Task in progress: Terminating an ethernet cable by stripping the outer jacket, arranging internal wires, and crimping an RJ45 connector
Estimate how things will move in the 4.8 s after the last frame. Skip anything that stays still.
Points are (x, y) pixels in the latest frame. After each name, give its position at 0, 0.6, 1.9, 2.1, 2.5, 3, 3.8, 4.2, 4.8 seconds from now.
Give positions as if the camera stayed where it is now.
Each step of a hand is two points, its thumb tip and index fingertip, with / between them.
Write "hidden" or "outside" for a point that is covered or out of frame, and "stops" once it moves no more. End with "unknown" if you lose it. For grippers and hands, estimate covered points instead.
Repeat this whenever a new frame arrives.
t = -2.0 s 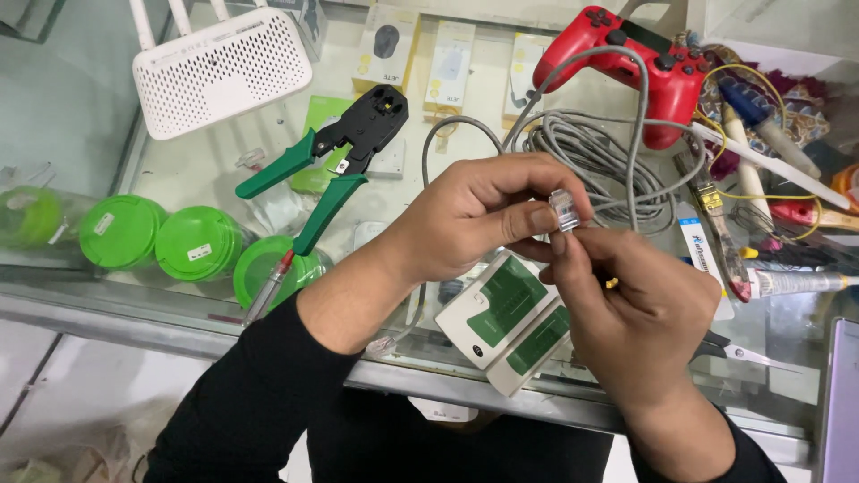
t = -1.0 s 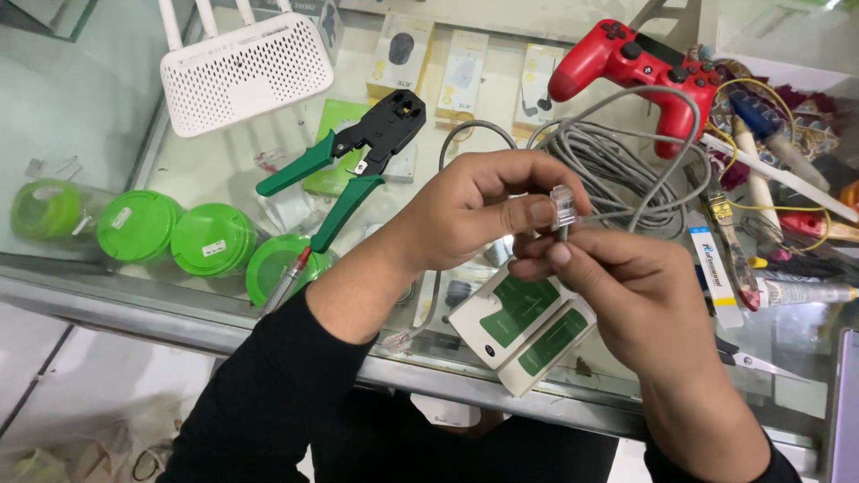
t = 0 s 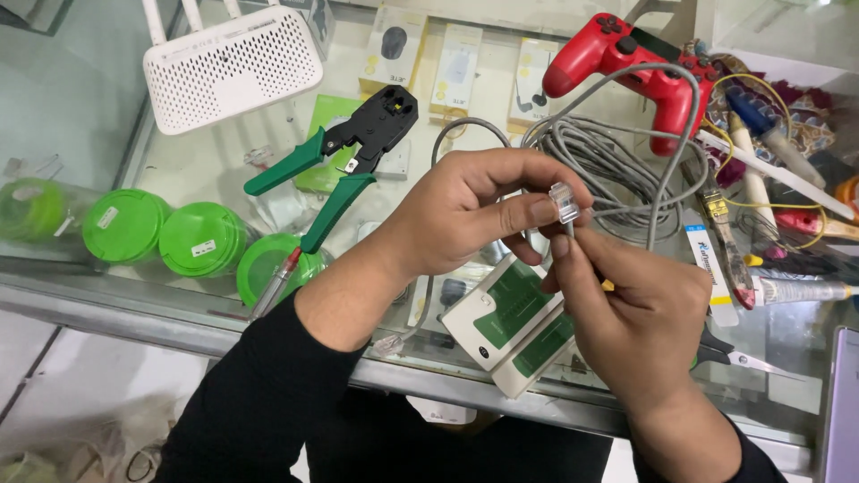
grey ethernet cable: (612, 169) (613, 167) (614, 168) (612, 168) (614, 168) (614, 165) (596, 161) stops
left hand: (556, 203)/(583, 199) (557, 204)/(582, 196) (558, 206)/(582, 198) (556, 207)/(582, 200) (555, 206)/(581, 199) (559, 210)/(583, 205) (549, 212)/(579, 215) (551, 216)/(579, 219) (564, 222)/(594, 219)
right hand: (567, 237)/(554, 277) (564, 240)/(565, 276) (567, 241)/(569, 277) (566, 243)/(565, 267) (567, 242)/(573, 277) (569, 240)/(572, 276) (556, 259)/(537, 276) (557, 255)/(541, 281) (569, 247)/(572, 316)

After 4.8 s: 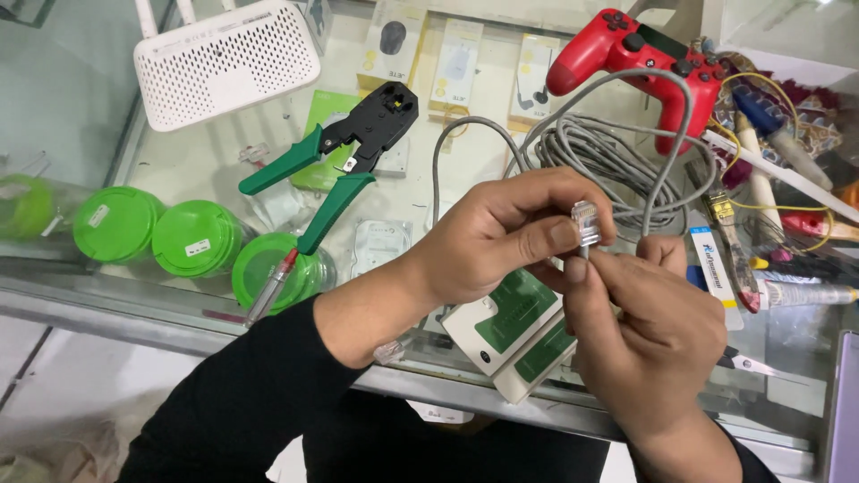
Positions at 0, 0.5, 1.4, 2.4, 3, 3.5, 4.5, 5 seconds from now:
grey ethernet cable: (615, 161) (634, 178) (632, 225) (642, 154) stops
clear RJ45 connector: (585, 224) (586, 130) (664, 209) (622, 251) (618, 266) (626, 258) (621, 255) (619, 259)
left hand: (577, 230)/(607, 226) (542, 181)/(585, 121) (603, 220)/(604, 264) (597, 249)/(566, 296) (603, 260)/(570, 298) (601, 254)/(574, 293) (593, 255)/(584, 298) (584, 253)/(581, 294)
right hand: (581, 255)/(583, 327) (579, 228)/(562, 235) (668, 230)/(698, 156) (632, 258)/(638, 230) (622, 279)/(628, 253) (618, 278)/(624, 242) (625, 265)/(621, 235) (626, 272)/(622, 237)

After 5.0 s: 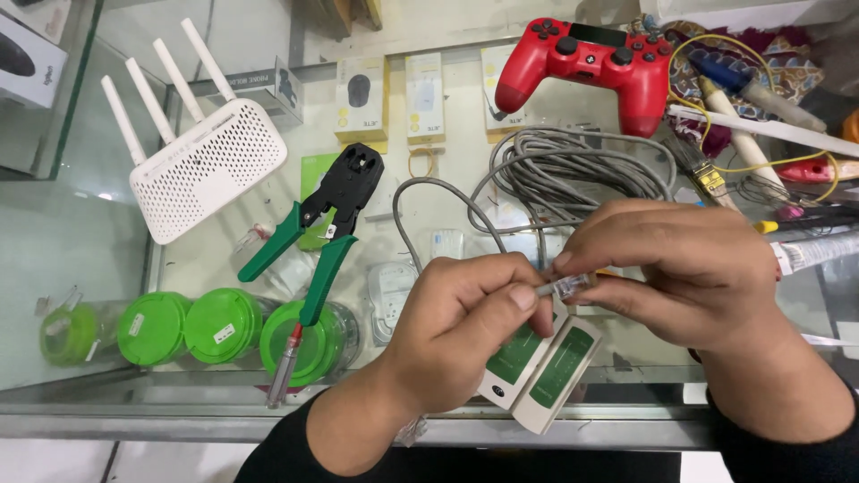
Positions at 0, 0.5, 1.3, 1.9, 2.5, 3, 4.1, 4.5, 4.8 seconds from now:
grey ethernet cable: (564, 177) (556, 195) (555, 209) (546, 213) (562, 222) (586, 213) (555, 139) (548, 144) (549, 143)
clear RJ45 connector: (570, 286) (699, 194) hidden hidden hidden hidden hidden hidden hidden
green-handled crimping tool: (329, 217) (329, 217) (329, 217) (329, 217) (321, 226) (277, 202) (580, 234) stops
left hand: (530, 291)/(543, 329) (498, 258)/(506, 295) (489, 251)/(521, 251) (436, 258)/(421, 192) (333, 297)/(271, 238) (284, 265)/(232, 217) (458, 260)/(479, 198) (461, 245)/(485, 204) (456, 239)/(486, 206)
right hand: (579, 299)/(569, 262) (694, 203)/(701, 162) (593, 403)/(591, 408) (558, 251)/(537, 270) (541, 264)/(524, 262) (569, 249)/(564, 251) (606, 215)/(588, 211) (602, 216)/(593, 203) (601, 217)/(606, 228)

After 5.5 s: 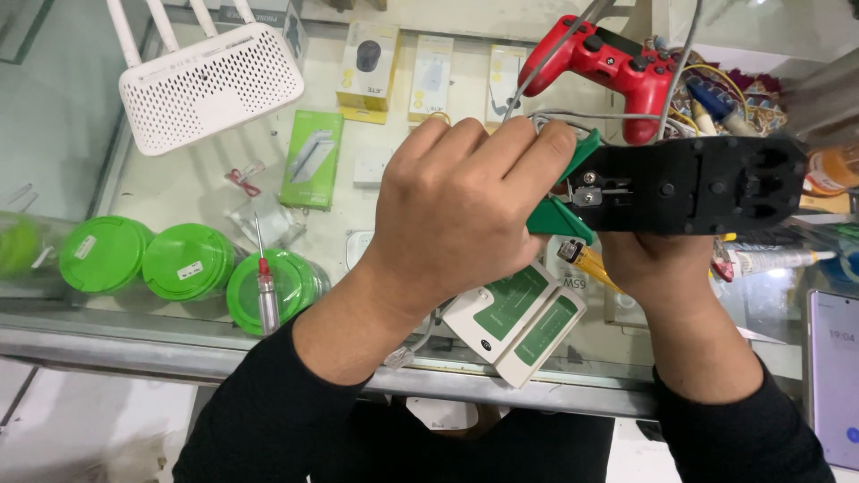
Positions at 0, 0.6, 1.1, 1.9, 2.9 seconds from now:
left hand: (502, 183)/(552, 136) (504, 184)/(556, 136) (500, 190)/(555, 134) (496, 178)/(547, 137) (486, 182)/(528, 149)
right hand: (603, 196)/(606, 183) (615, 194)/(618, 216) (597, 192)/(600, 191) (595, 193)/(597, 178) (589, 200)/(588, 185)

